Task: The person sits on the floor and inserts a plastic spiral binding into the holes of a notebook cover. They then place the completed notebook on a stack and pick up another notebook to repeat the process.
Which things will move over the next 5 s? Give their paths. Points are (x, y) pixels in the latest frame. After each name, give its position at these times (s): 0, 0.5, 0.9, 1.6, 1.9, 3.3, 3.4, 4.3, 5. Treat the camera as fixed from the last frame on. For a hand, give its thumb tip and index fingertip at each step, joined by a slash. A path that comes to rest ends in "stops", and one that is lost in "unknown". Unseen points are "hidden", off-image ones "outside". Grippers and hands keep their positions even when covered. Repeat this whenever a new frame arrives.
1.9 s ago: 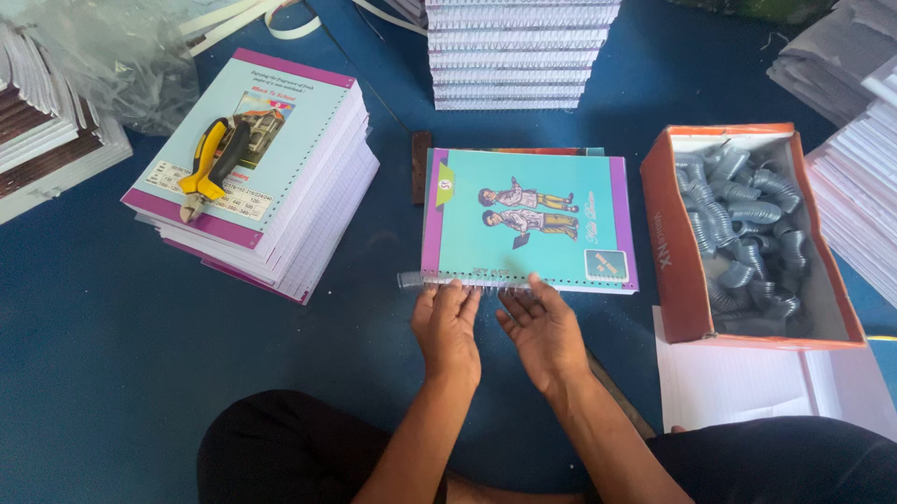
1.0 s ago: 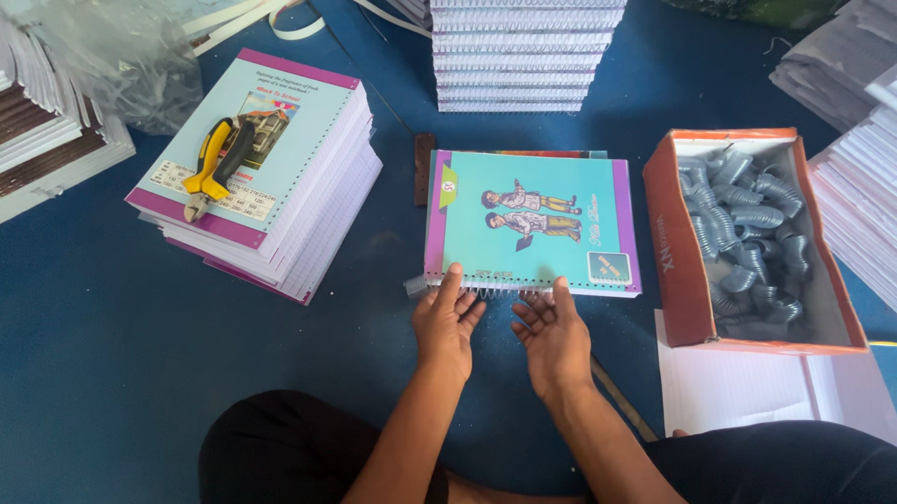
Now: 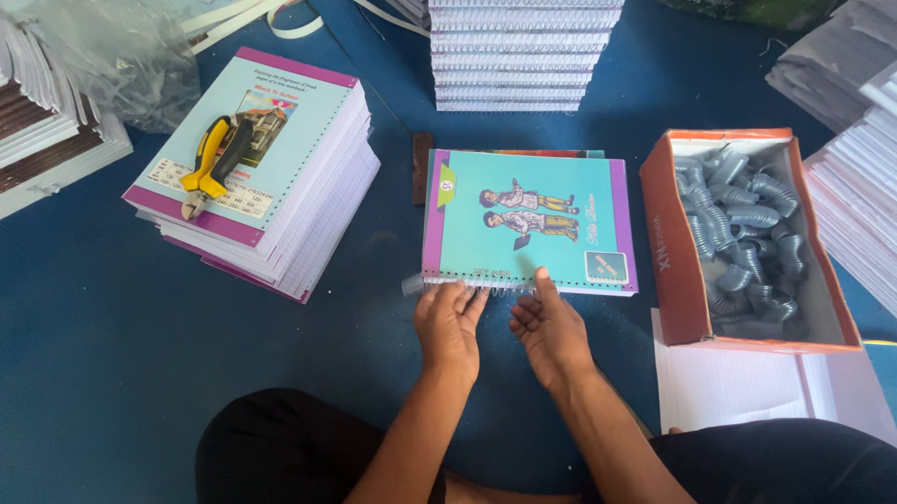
right hand: (543, 270)/(527, 286) (535, 276)/(530, 284) (537, 274)/(527, 272) (537, 273)/(530, 284) (536, 281)/(529, 280) (554, 277)/(544, 282) (557, 269)/(539, 281) (544, 273)/(533, 286) (582, 277)/(546, 272)

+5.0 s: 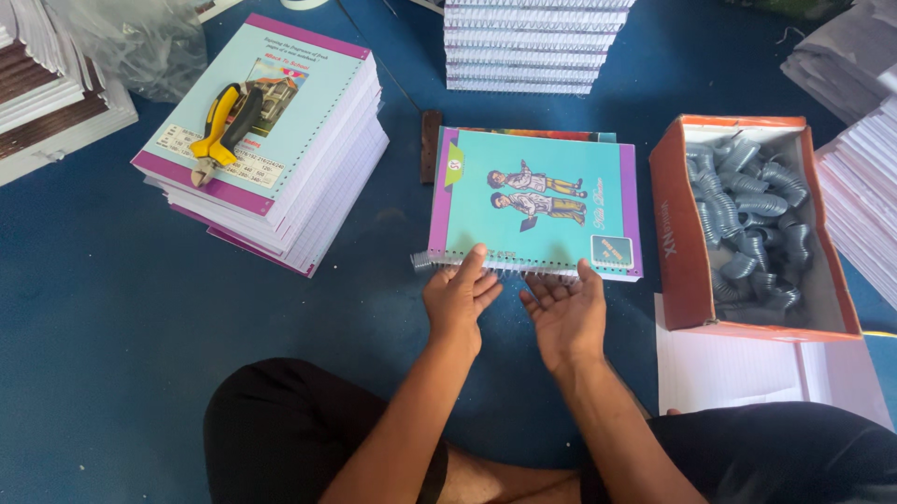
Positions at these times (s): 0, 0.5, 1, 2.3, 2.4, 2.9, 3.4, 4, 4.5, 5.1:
right hand: (589, 261)/(551, 257) (591, 265)/(558, 261) (581, 265)/(559, 253) (571, 257)/(547, 266) (575, 263)/(553, 257) (585, 254)/(555, 259) (599, 255)/(556, 260) (596, 272)/(567, 265) (601, 260)/(566, 276) (589, 256)/(566, 257)

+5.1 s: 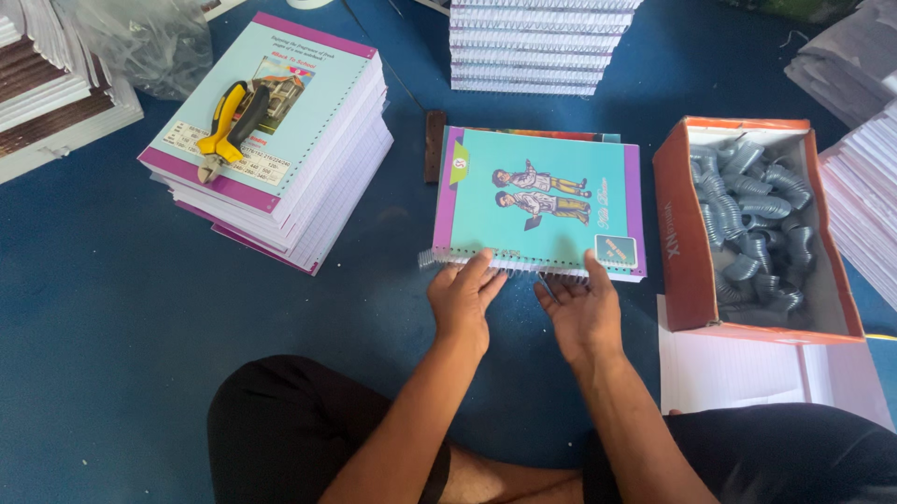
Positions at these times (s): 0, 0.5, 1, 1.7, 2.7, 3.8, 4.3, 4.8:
left hand: (487, 250)/(488, 250) (484, 252)/(486, 252) (492, 254)/(488, 252) (471, 246)/(481, 252) (455, 246)/(468, 257) (485, 257)/(477, 245) (468, 252)/(472, 251) (448, 249)/(455, 246)
right hand: (592, 257)/(569, 258) (588, 254)/(565, 262) (570, 261)/(552, 259) (557, 259)/(550, 263) (607, 253)/(570, 276) (577, 252)/(560, 266) (569, 253)/(553, 268) (574, 270)/(567, 262)

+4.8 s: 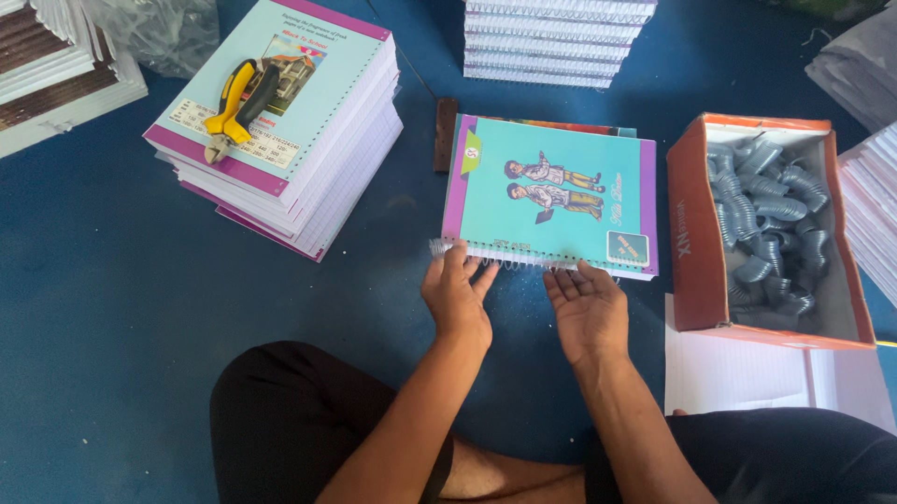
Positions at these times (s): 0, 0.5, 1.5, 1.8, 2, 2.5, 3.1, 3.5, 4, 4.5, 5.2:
left hand: (458, 238)/(464, 236) (498, 256)/(490, 240) (466, 231)/(468, 249) (494, 245)/(492, 236) (509, 245)/(506, 252) (491, 243)/(490, 247) (480, 235)/(477, 254) (467, 235)/(470, 251) (491, 239)/(490, 254) (476, 240)/(479, 245) (519, 257)/(513, 247)
right hand: (585, 264)/(578, 256) (591, 253)/(583, 265) (635, 254)/(588, 257) (585, 255)/(576, 258) (589, 253)/(571, 257) (581, 255)/(565, 255) (581, 261)/(576, 253) (593, 261)/(583, 258) (612, 264)/(592, 263) (635, 260)/(603, 263) (585, 252)/(563, 264)

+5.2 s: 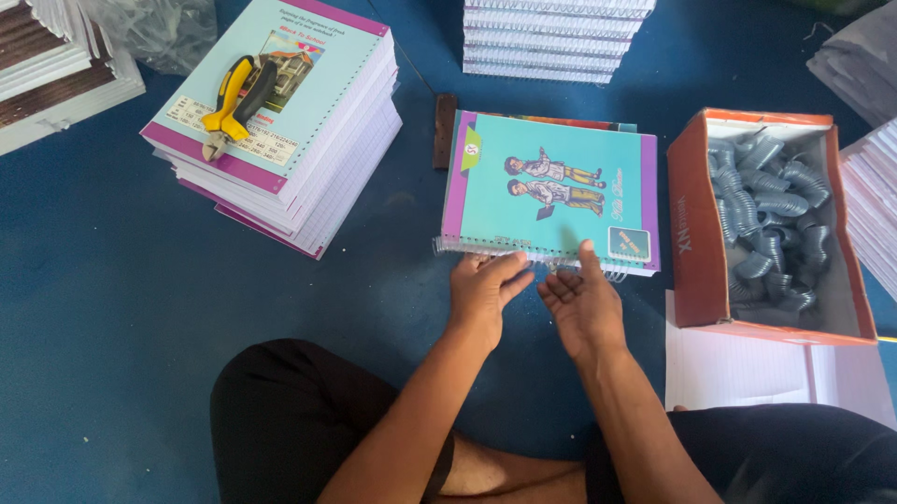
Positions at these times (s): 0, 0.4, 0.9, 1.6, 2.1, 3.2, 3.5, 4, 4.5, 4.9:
left hand: (520, 253)/(514, 244) (477, 240)/(487, 240) (472, 235)/(480, 235) (485, 235)/(483, 250) (511, 239)/(508, 252) (485, 236)/(489, 249) (480, 234)/(482, 248) (480, 233)/(479, 249) (485, 242)/(485, 240) (479, 241)/(482, 239)
right hand: (586, 248)/(564, 260) (572, 248)/(566, 260) (585, 245)/(572, 262) (605, 253)/(592, 245) (599, 260)/(588, 251) (564, 255)/(560, 254) (597, 251)/(580, 251) (640, 267)/(604, 267) (657, 260)/(615, 259) (650, 262)/(617, 257)

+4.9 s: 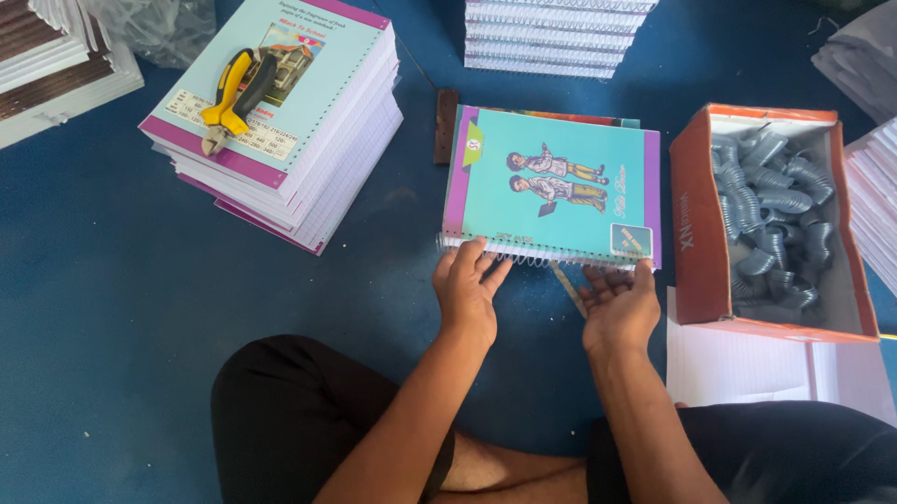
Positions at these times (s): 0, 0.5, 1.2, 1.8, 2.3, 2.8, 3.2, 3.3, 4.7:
left hand: (479, 237)/(483, 236) (484, 228)/(479, 243) (479, 228)/(486, 233) (467, 232)/(474, 232) (470, 219)/(475, 240) (493, 233)/(488, 244) (511, 246)/(505, 236) (504, 236)/(503, 236) (469, 229)/(478, 235)
right hand: (651, 259)/(618, 255) (582, 253)/(573, 246) (567, 243)/(557, 258) (587, 248)/(571, 248) (591, 262)/(579, 250) (602, 257)/(586, 252) (599, 247)/(583, 260) (616, 255)/(598, 251) (649, 250)/(618, 261)

